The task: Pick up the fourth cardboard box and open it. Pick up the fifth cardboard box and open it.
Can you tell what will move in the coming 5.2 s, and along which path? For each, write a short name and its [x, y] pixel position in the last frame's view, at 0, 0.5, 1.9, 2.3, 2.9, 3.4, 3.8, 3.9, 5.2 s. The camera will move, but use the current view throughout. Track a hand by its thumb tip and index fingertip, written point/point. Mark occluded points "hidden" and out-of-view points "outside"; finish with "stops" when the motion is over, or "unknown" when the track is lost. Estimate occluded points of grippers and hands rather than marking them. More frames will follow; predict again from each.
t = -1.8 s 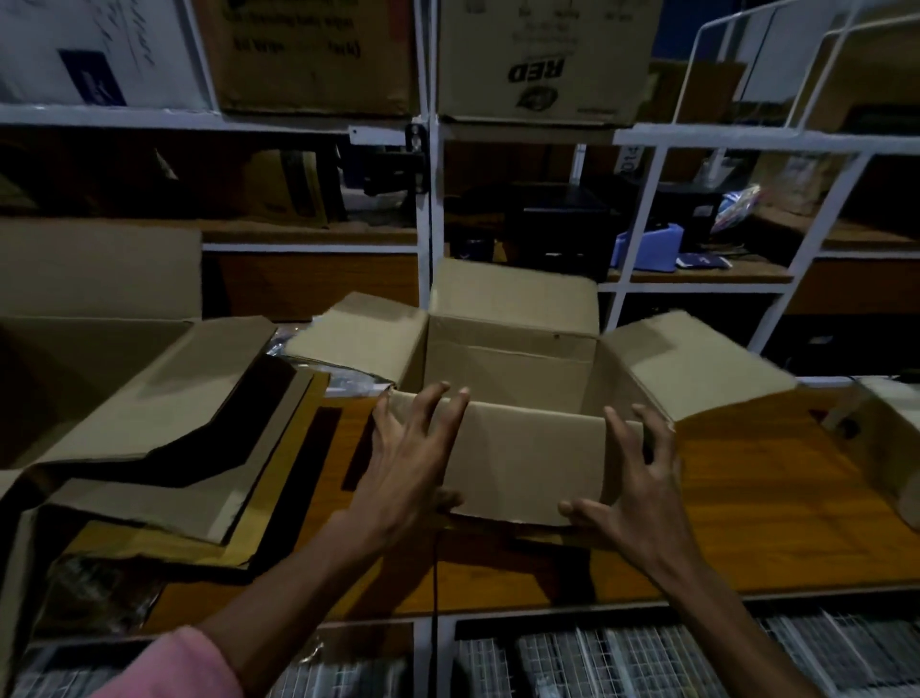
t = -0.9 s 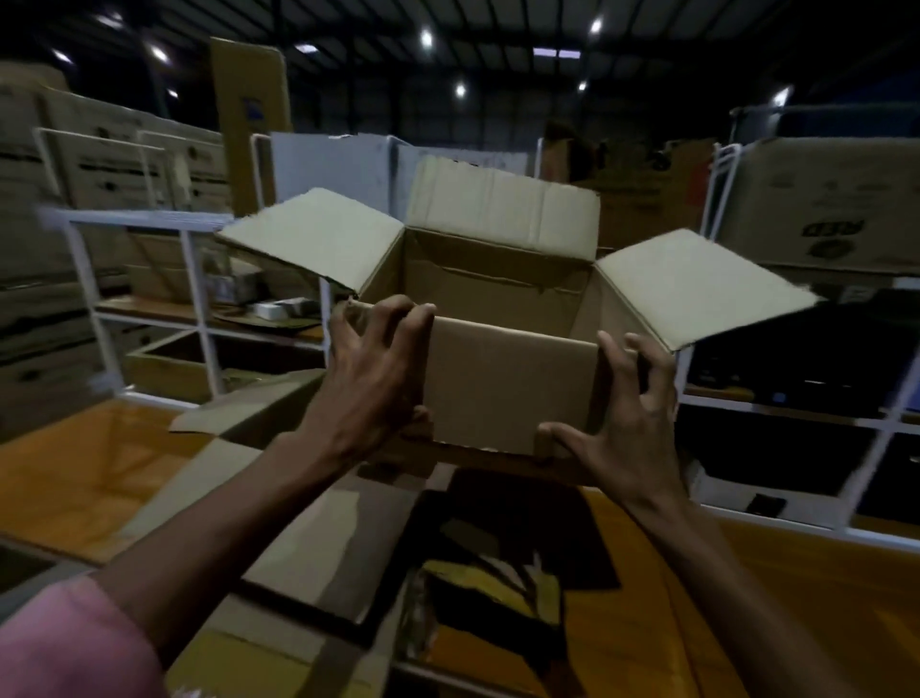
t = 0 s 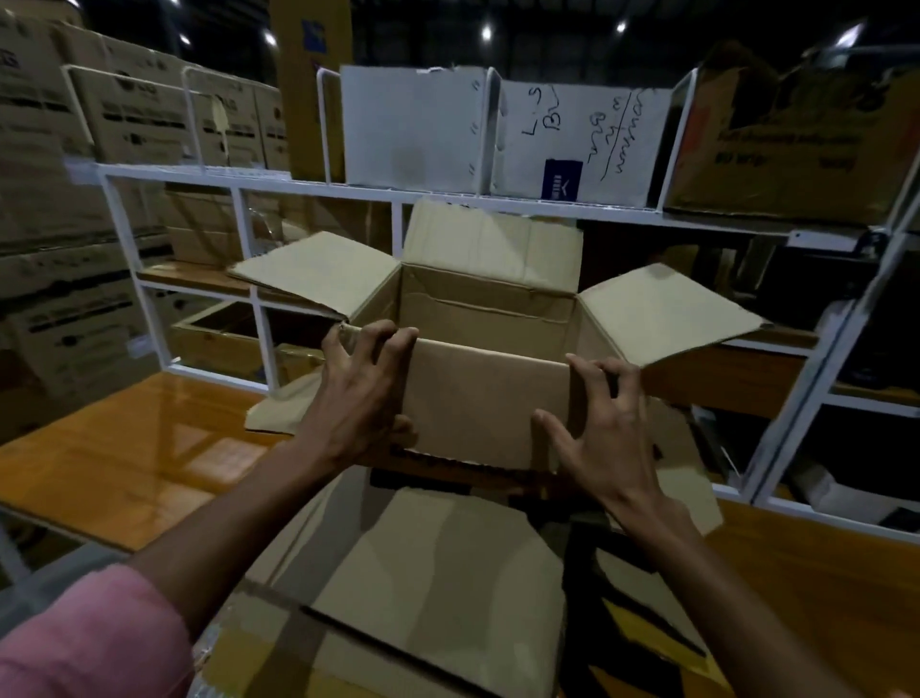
plain brown cardboard box: [486, 353] [506, 378] [485, 441] [487, 451] [485, 408] stops
left hand: [400, 434]/[407, 332] [395, 435]/[404, 347] [367, 456]/[385, 451] [423, 465]/[433, 429] [730, 624]/[747, 547] outside outside outside outside
right hand: [537, 415]/[574, 354] [509, 413]/[541, 381] [480, 451]/[499, 487] [498, 456]/[516, 462] [766, 595]/[805, 574] outside outside outside outside

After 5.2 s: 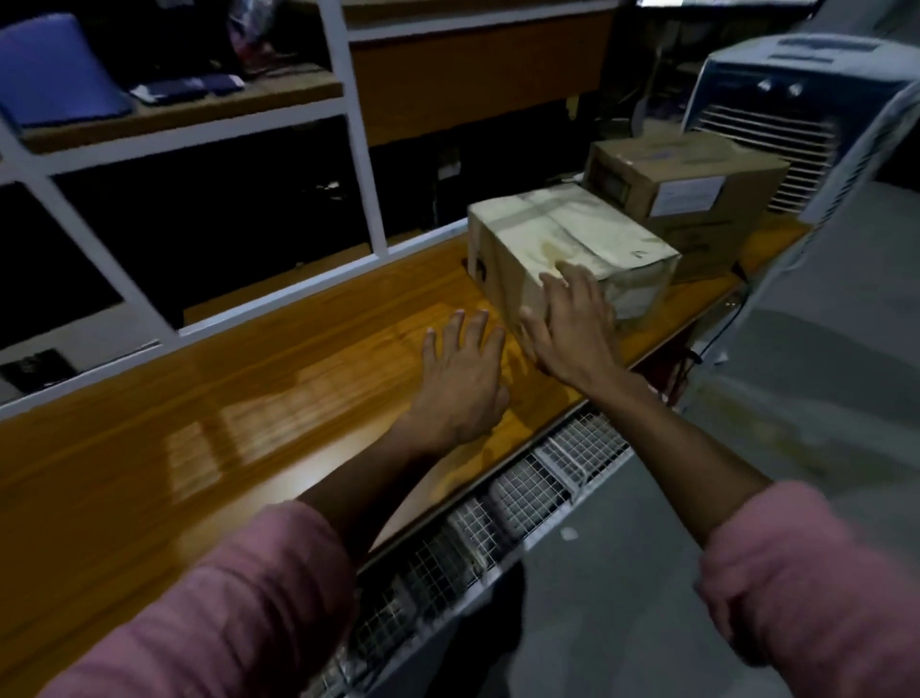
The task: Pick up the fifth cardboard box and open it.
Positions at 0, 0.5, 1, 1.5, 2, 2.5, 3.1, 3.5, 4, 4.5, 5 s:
pale tan cardboard box with white label: [571, 266] [555, 280] [465, 273] [390, 300] [391, 305] [254, 417] [122, 519] outside outside outside outside
left hand: [506, 383]/[497, 324] [516, 341]/[509, 283] [444, 398]/[425, 343] [416, 362]/[384, 307] [397, 335]/[383, 293] [334, 407]/[312, 380] [112, 504]/[110, 489] outside outside outside outside
right hand: [527, 308]/[546, 282] [510, 329]/[514, 300] [445, 381]/[425, 346] [423, 369]/[430, 344] [419, 309]/[456, 295] [368, 405]/[393, 314] [178, 464]/[203, 400] outside outside outside outside

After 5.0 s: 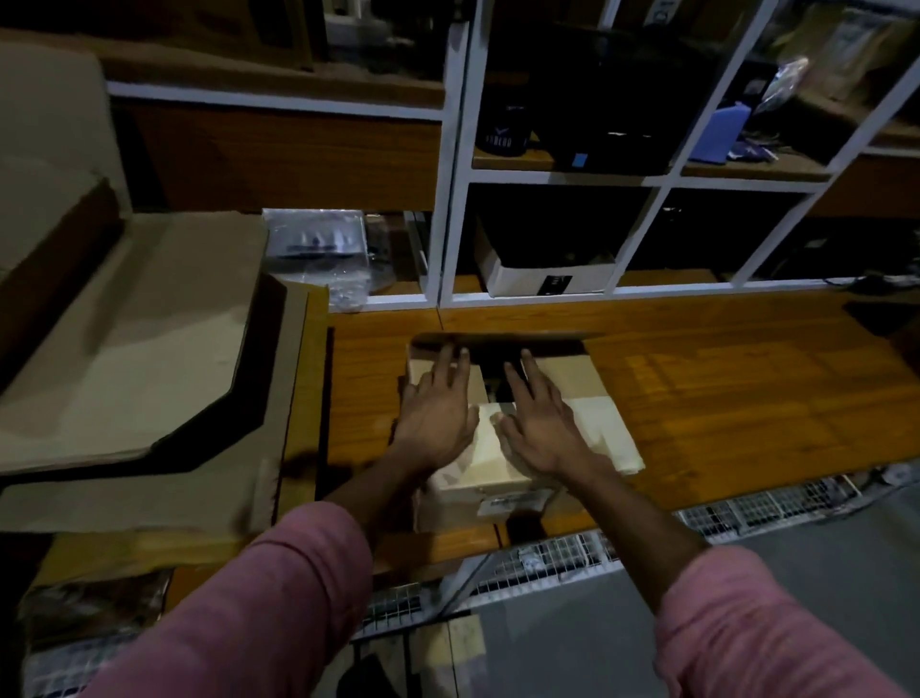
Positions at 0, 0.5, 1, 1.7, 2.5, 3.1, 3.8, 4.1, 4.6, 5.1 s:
pale tan cardboard box with white label: [510, 425] [506, 403] [519, 402] [528, 391] [520, 395] [530, 404] [520, 389] [525, 387] [549, 390] [537, 394]
left hand: [477, 405]/[462, 349] [476, 371]/[457, 334] [485, 390]/[462, 379] [509, 371]/[487, 388] [496, 452]/[497, 435] [520, 453]/[508, 442] [555, 473]/[550, 435] [555, 474]/[554, 429] [570, 455]/[530, 428] [440, 409]/[422, 386]
right hand: [498, 415]/[511, 368] [494, 363]/[496, 330] [505, 340]/[504, 337] [546, 355]/[549, 378] [504, 455]/[502, 456] [566, 417]/[589, 374] [614, 427]/[613, 409] [612, 425]/[616, 405] [579, 448]/[573, 453] [577, 446]/[564, 442]

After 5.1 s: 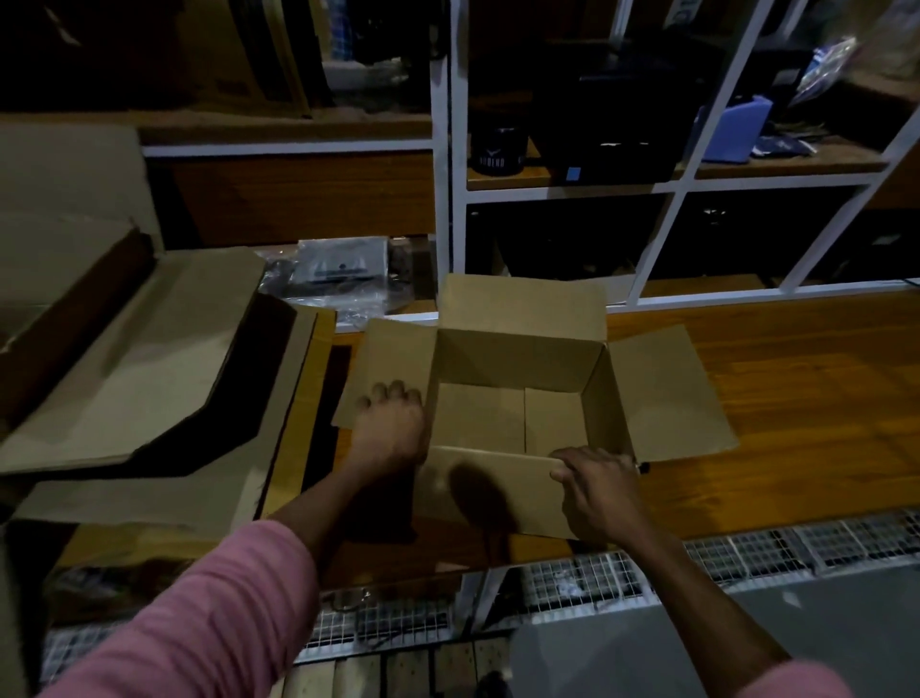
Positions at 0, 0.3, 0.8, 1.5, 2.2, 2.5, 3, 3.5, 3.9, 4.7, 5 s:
pale tan cardboard box with white label: [520, 410] [524, 409] [533, 408] [530, 411] [555, 319] [524, 243] [360, 150] [69, 125] [85, 175] [216, 287] [216, 307]
left hand: [423, 424]/[409, 402] [428, 430]/[420, 415] [444, 434]/[428, 408] [477, 526]/[470, 426] [383, 476]/[365, 353] [267, 460]/[183, 283] outside unknown
right hand: [559, 464]/[551, 460] [563, 467]/[553, 460] [566, 465]/[568, 457] [562, 519]/[603, 457] [525, 536]/[607, 397] [449, 540]/[521, 333] [204, 462]/[141, 121] outside outside outside outside

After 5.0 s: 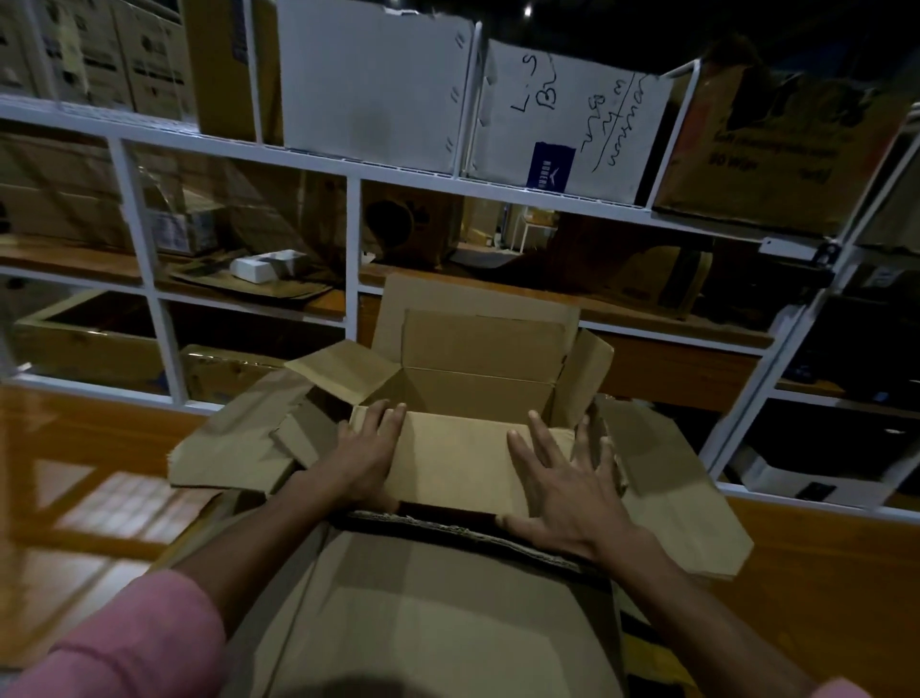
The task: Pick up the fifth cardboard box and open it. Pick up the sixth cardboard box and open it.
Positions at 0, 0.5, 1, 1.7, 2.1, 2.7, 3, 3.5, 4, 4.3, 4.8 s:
pale tan cardboard box with white label: [467, 425] [469, 433] [469, 456] [490, 445] stops
left hand: [404, 510]/[398, 402] [409, 461]/[418, 449] [408, 482]/[418, 480] [722, 547]/[714, 479] outside outside outside outside outside outside outside
right hand: [495, 516]/[513, 428] [511, 468]/[524, 456] [526, 486]/[545, 521] [737, 525]/[749, 491] outside outside outside outside outside outside outside

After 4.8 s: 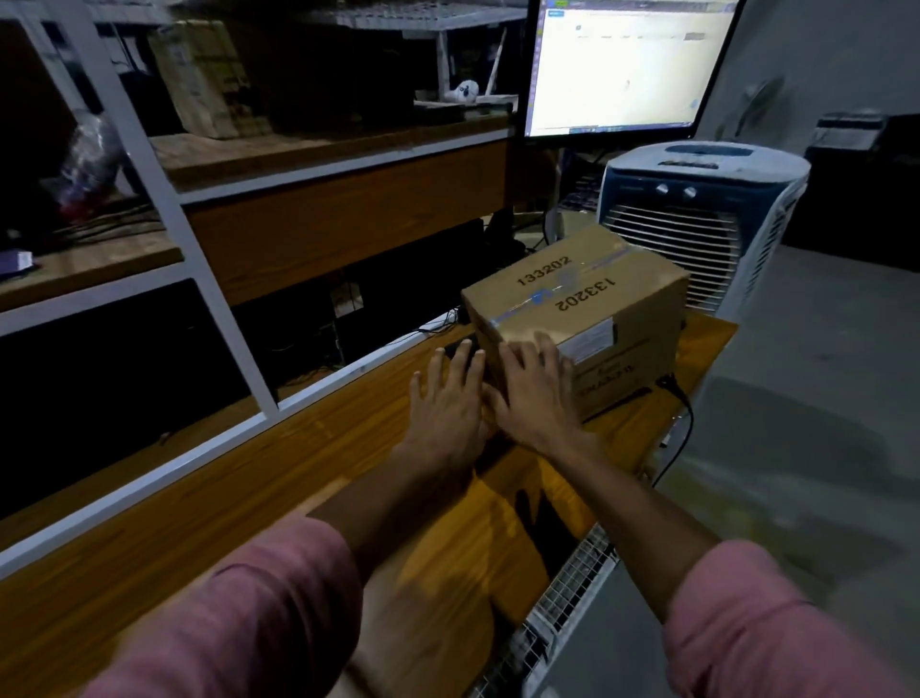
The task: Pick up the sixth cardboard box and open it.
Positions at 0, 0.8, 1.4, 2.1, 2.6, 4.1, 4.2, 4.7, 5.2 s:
brown Aveeno cardboard box: [578, 328] [467, 371] [322, 520] [170, 613] hidden hidden hidden hidden hidden
left hand: [499, 413]/[479, 347] [434, 418]/[418, 367] [265, 445]/[157, 360] outside unknown
right hand: [485, 382]/[503, 345] [429, 418]/[439, 384] [373, 494]/[389, 446] [168, 583]/[214, 506] unknown

